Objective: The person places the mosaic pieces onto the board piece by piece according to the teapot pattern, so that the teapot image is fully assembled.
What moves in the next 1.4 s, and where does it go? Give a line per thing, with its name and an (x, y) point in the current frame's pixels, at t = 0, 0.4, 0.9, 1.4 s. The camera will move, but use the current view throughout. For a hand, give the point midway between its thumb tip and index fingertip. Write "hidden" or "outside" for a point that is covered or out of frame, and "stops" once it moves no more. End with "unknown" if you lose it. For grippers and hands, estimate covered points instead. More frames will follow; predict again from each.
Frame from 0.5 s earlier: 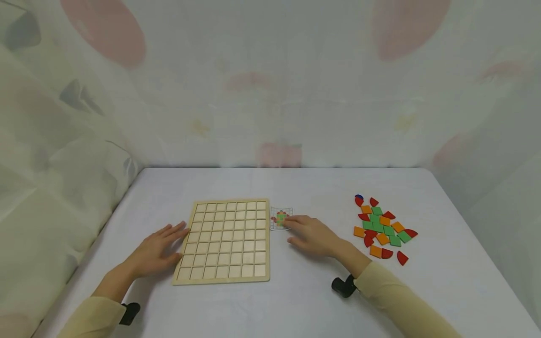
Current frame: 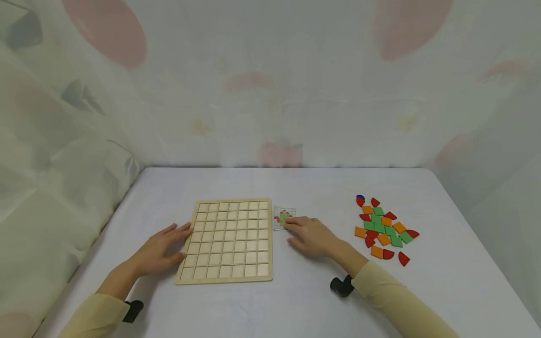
wooden grid board: (230, 239) (242, 239) (253, 239) (269, 241)
teapot pattern card: (285, 218) (295, 216) (313, 216) (327, 214)
left hand: (182, 244) (194, 245) (205, 246) (222, 247)
right hand: (280, 234) (291, 233) (308, 230) (320, 228)

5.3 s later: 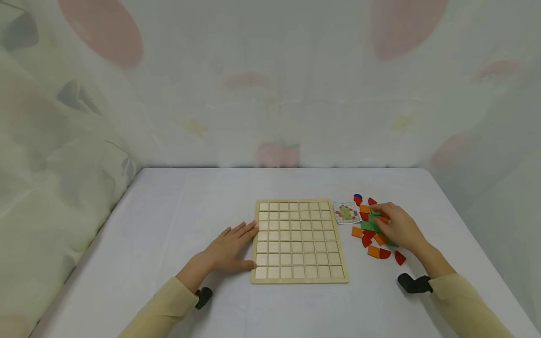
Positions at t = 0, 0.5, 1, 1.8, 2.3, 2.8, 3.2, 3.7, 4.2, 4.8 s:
blue semicircle piece: (358, 196) (358, 196) (358, 196) (358, 196) (356, 194) (358, 194) (358, 194) (358, 194) (354, 189) (326, 193)
right hand: (368, 216) (362, 203) (360, 199) (357, 196) (356, 195) (356, 195) (356, 195) (357, 195) (351, 191) (323, 194)

